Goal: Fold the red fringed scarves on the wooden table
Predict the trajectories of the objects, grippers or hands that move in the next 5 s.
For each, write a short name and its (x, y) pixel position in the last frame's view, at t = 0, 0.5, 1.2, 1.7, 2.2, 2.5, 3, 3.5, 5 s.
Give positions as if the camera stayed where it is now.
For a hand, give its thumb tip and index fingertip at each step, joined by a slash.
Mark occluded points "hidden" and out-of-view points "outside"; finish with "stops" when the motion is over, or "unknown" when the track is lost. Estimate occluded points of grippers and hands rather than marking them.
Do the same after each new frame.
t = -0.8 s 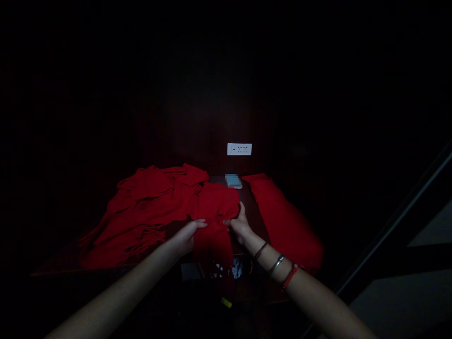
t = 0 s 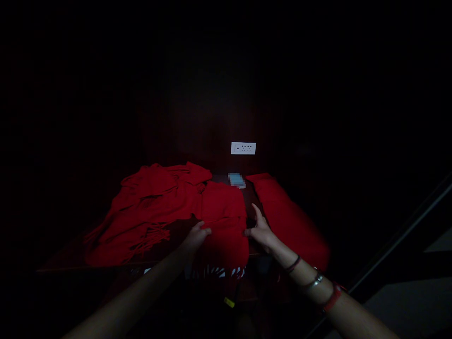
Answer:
red fringed scarf: (222, 229) (227, 233) (227, 228) (228, 229) (228, 229) (230, 227) (227, 225) (230, 223) (234, 226)
left hand: (212, 231)/(210, 222) (210, 228)/(213, 224) (217, 211)/(218, 203) (218, 212)/(215, 201) (219, 201)/(215, 191) (216, 206)/(213, 196) (205, 201)/(204, 193) (210, 189)/(214, 184) (215, 203)/(212, 193)
right hand: (246, 232)/(253, 204) (249, 229)/(245, 225) (230, 209)/(232, 196) (228, 211)/(232, 199) (226, 205)/(233, 194) (225, 213)/(233, 203) (235, 196)/(241, 188) (239, 189)/(243, 182) (239, 195)/(247, 187)

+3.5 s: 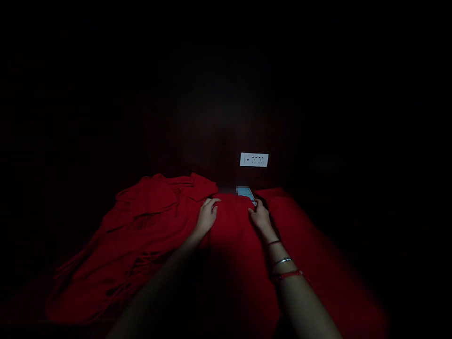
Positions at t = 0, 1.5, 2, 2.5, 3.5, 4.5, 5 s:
red fringed scarf: (239, 254) (241, 258) (244, 255) (243, 257) hidden (244, 264) (244, 264)
red fringed scarf: (138, 245) (138, 245) (138, 245) (138, 245) (138, 245) (138, 245) (153, 243)
left hand: (215, 208)/(221, 202) (221, 226)/(218, 212) (230, 233)/(221, 214) (229, 233)/(227, 215) (234, 230)/(233, 215) (220, 226)/(217, 216) (170, 228)/(167, 228)
right hand: (250, 209)/(254, 200) (250, 217)/(259, 206) (256, 218)/(260, 205) (258, 229)/(259, 211) unknown

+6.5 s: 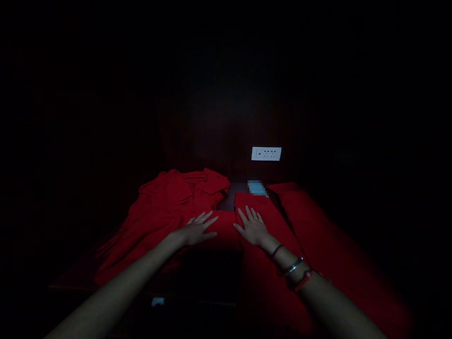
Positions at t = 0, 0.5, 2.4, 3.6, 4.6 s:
red fringed scarf: (267, 254) (267, 254) (273, 249) (270, 238) (270, 238)
red fringed scarf: (180, 229) (180, 229) (184, 227) (179, 229) (181, 243)
left hand: (217, 236)/(217, 219) (225, 215)/(225, 214) (230, 205)/(230, 206) (162, 217)/(163, 216) (155, 247)/(164, 245)
right hand: (233, 224)/(239, 209) (236, 222)/(241, 209) (282, 210)/(284, 200) (217, 217)/(215, 210) (211, 220)/(205, 216)

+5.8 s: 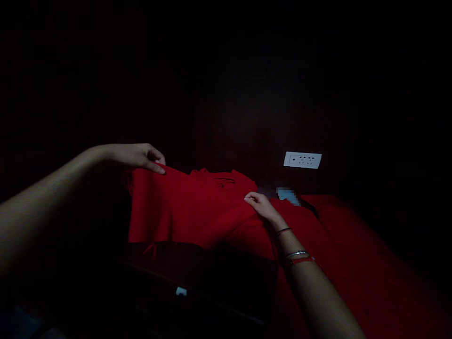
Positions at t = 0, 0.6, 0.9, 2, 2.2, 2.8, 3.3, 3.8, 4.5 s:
red fringed scarf: (201, 209) (212, 211) (211, 209) (214, 207) (215, 206) (214, 204) (215, 207) (215, 213) (214, 214)
left hand: (165, 173)/(162, 174) (197, 222)/(206, 212) (199, 227)/(211, 221) (196, 217)/(203, 219) (197, 214)/(203, 214) (209, 222)/(215, 218) (216, 229)/(221, 226) (213, 237)/(218, 238) (211, 231)/(219, 223)
right hand: (245, 199)/(245, 203) (229, 239)/(226, 229) (241, 224)/(234, 222) (234, 240)/(225, 233) (234, 239)/(223, 236) (245, 228)/(233, 214) (242, 236)/(241, 236) (243, 239)/(241, 241) (250, 244)/(247, 227)

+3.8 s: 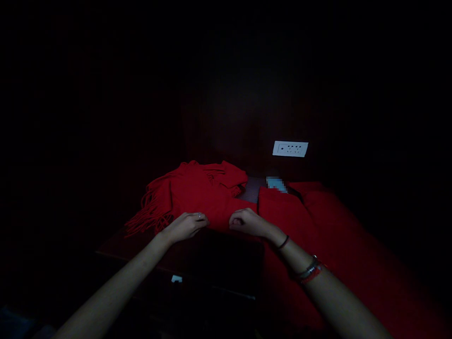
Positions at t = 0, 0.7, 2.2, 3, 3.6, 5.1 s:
left hand: (204, 226)/(209, 227) (201, 221)/(209, 213) (214, 186)/(214, 187) (207, 182)/(202, 184) (212, 182)/(207, 178) (236, 214)/(237, 215)
right hand: (232, 226)/(230, 228) (239, 231)/(237, 215) (246, 199)/(243, 198) (247, 201)/(245, 199) (250, 198)/(247, 199) (250, 227)/(246, 227)

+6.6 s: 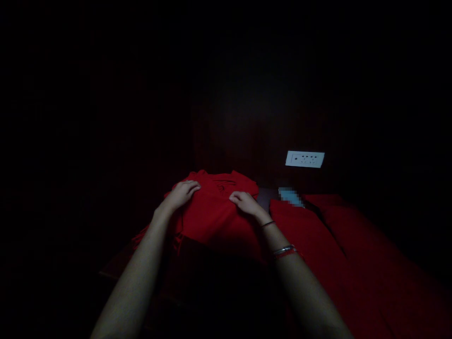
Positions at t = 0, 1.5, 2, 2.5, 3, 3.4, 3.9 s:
red fringed scarf: (208, 215) (208, 214) (210, 217) (203, 219) (203, 219) (206, 220) (237, 229)
left hand: (200, 187)/(201, 190) (177, 165)/(177, 168) (198, 220)/(203, 204) (167, 230)/(176, 219) (162, 209)/(162, 190) (177, 193)/(169, 170) (230, 208)/(220, 176)
right hand: (229, 199)/(228, 202) (219, 201)/(218, 188) (222, 219)/(219, 201) (227, 215)/(227, 201) (230, 215)/(228, 201) (214, 199)/(211, 199) (244, 198)/(242, 198)

